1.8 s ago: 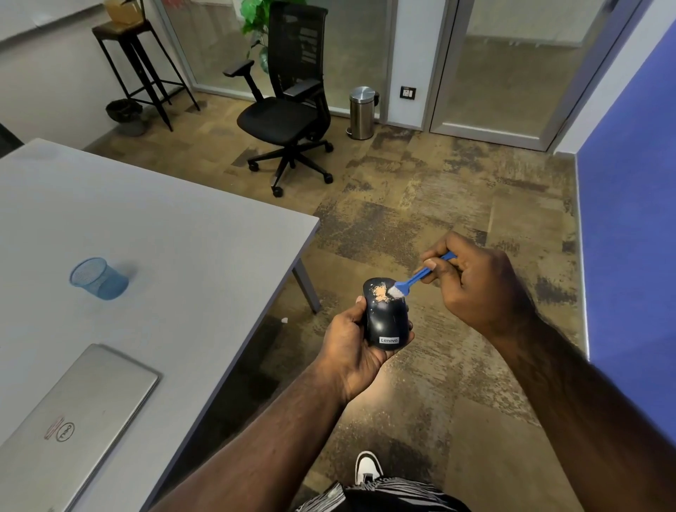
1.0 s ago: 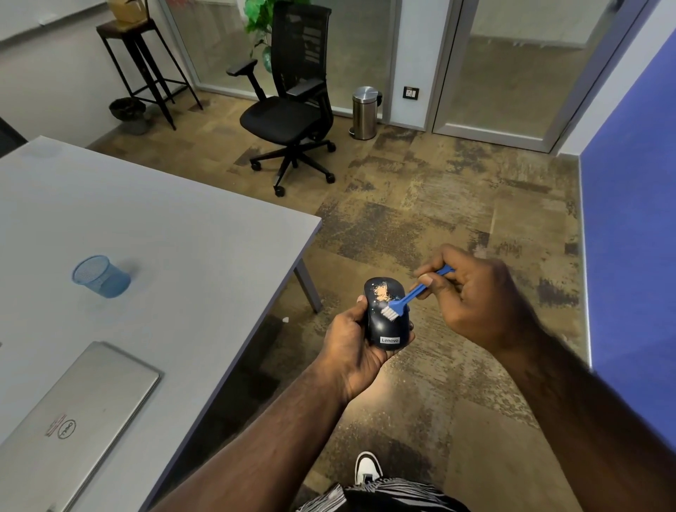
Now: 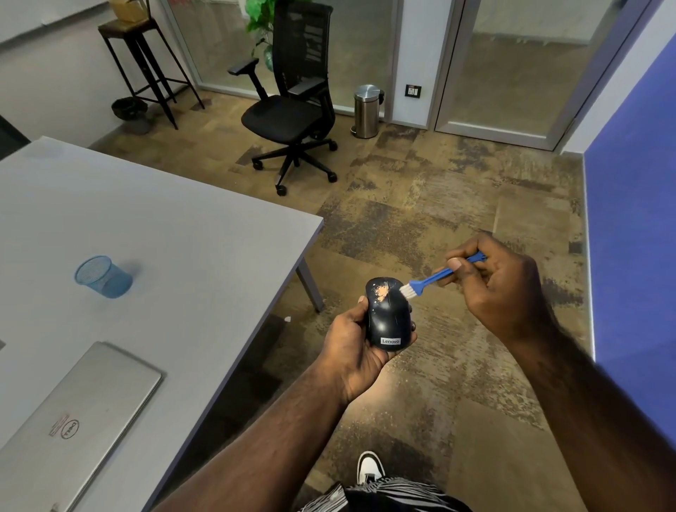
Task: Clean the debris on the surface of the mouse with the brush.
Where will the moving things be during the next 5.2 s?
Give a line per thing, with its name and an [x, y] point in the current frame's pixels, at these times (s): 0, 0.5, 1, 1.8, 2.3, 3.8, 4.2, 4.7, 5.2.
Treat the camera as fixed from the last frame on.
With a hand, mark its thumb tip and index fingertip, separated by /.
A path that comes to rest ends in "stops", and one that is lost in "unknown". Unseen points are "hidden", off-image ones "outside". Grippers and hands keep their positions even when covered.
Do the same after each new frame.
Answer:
small blue brush: [438, 276] [412, 292] [404, 268] [421, 276] [416, 275] [406, 277] [413, 282] [418, 268] [416, 281]
right hand: [454, 257]/[450, 258] [424, 273]/[418, 271] [413, 257]/[406, 254] [433, 258]/[425, 256] [431, 259]/[423, 258] [415, 262]/[409, 263] [423, 265]/[414, 264] [426, 253]/[419, 254] [423, 265]/[416, 264]

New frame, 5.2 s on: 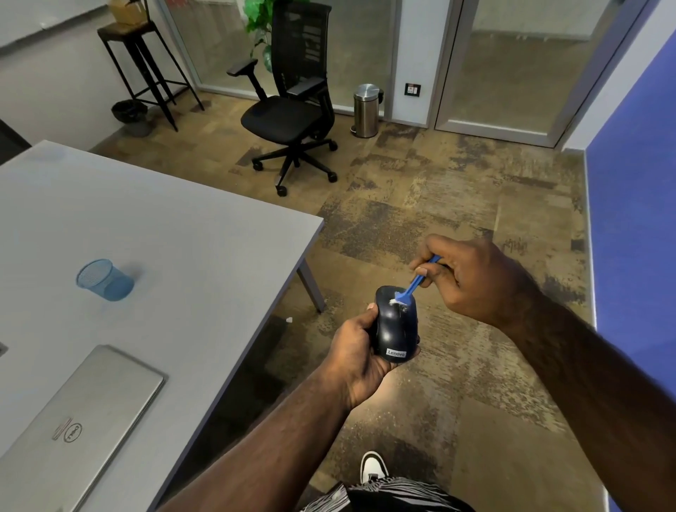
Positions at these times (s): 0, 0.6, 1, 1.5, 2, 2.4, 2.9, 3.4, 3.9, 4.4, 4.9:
small blue brush: [416, 282] [417, 277] [418, 270] [416, 280] [426, 267] [433, 265] [424, 275] [422, 267] [404, 278] [405, 280] [406, 327]
right hand: [423, 265]/[416, 265] [423, 258]/[418, 258] [427, 254]/[419, 254] [428, 260]/[421, 261] [438, 250]/[431, 249] [445, 250]/[438, 249] [435, 259]/[429, 259] [436, 253]/[429, 253] [418, 259]/[411, 259] [415, 264]/[409, 265] [415, 310]/[406, 308]

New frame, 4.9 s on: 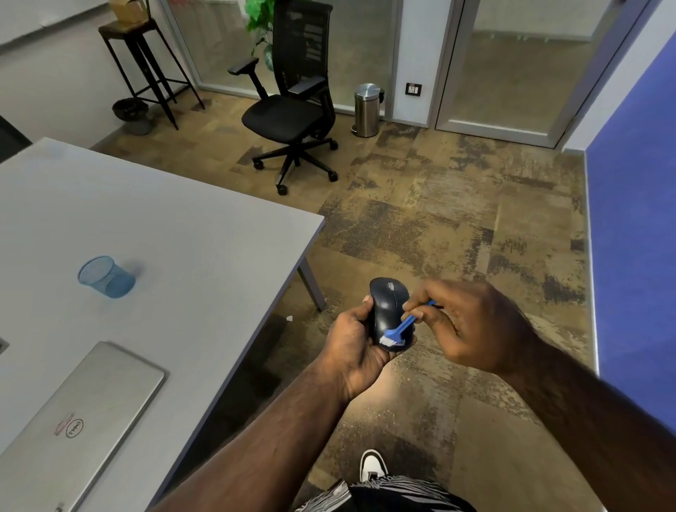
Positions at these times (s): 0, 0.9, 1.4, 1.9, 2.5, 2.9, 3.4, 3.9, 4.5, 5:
black Lenovo mouse: [390, 314] [384, 312] [381, 308] [383, 307] [380, 301] [379, 299] [379, 300] [392, 303] [389, 307] [389, 311]
small blue brush: [408, 322] [415, 322] [428, 302] [420, 298] [427, 285] [431, 286] [406, 288] [414, 258] [414, 267] [419, 261]
left hand: [369, 300]/[401, 304] [363, 299]/[392, 301] [358, 298]/[392, 298] [361, 294]/[395, 294] [360, 289]/[393, 289] [359, 289]/[394, 287] [356, 288]/[390, 291] [372, 290]/[404, 292] [368, 292]/[396, 296] [370, 296]/[396, 299]
right hand: [417, 306]/[408, 303] [435, 314]/[426, 309] [455, 296]/[445, 294] [439, 283]/[433, 281] [449, 272]/[443, 269] [450, 272]/[444, 270] [428, 277]/[421, 273] [435, 249]/[428, 248] [429, 253]/[423, 251] [433, 242]/[425, 240]

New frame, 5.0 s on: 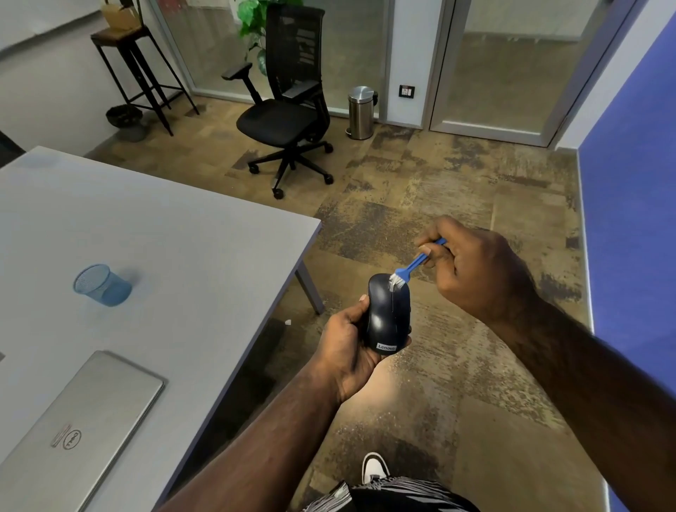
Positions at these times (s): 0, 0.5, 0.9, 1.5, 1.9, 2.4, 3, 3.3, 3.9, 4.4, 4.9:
black Lenovo mouse: [388, 314] [387, 313] [388, 315] [387, 314] [387, 311] [375, 305] [376, 301] [373, 303] [376, 306] [377, 307] [359, 308]
small blue brush: [416, 263] [411, 270] [417, 256] [416, 261] [412, 270] [412, 297] [421, 257] [416, 267] [383, 286] [386, 277] [394, 291]
left hand: [367, 299]/[394, 302] [368, 300]/[395, 301] [369, 299]/[394, 301] [366, 300]/[394, 302] [366, 297]/[394, 300] [353, 293]/[386, 293] [351, 291]/[390, 289] [352, 292]/[387, 292] [355, 293]/[381, 291] [358, 295]/[383, 292] [340, 297]/[368, 294]
right hand: [429, 244]/[421, 242] [421, 247]/[415, 248] [427, 239]/[420, 239] [428, 243]/[421, 241] [426, 252]/[416, 251] [424, 270]/[416, 270] [440, 241]/[431, 239] [433, 248]/[423, 246] [403, 276]/[392, 273] [407, 273]/[399, 266] [414, 278]/[403, 277]

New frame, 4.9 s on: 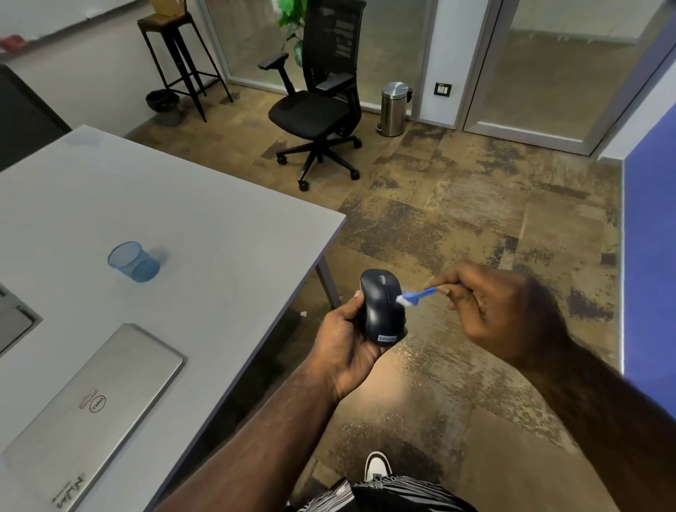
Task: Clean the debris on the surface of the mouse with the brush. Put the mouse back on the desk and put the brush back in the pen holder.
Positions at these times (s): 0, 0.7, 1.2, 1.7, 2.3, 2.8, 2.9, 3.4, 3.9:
black Lenovo mouse: [382, 307] [291, 318] [175, 319] [180, 301] [202, 293] [201, 297] stops
small blue brush: [423, 293] [364, 247] [223, 273] [190, 279] [209, 277] [209, 283] [209, 281] [166, 247] [127, 250]
left hand: [364, 294]/[392, 295] [277, 309]/[300, 302] [171, 318]/[179, 312] [180, 305]/[186, 303] [200, 296]/[199, 299] [201, 301]/[199, 298] [198, 299]/[192, 304] [141, 330]/[130, 324] [123, 364]/[107, 362]
right hand: [445, 283]/[432, 280] [383, 251]/[382, 254] [227, 282]/[217, 283] [200, 284]/[188, 288] [216, 279]/[210, 281] [217, 285]/[212, 288] [218, 283]/[213, 286] [177, 245]/[180, 245] [130, 241]/[131, 240]

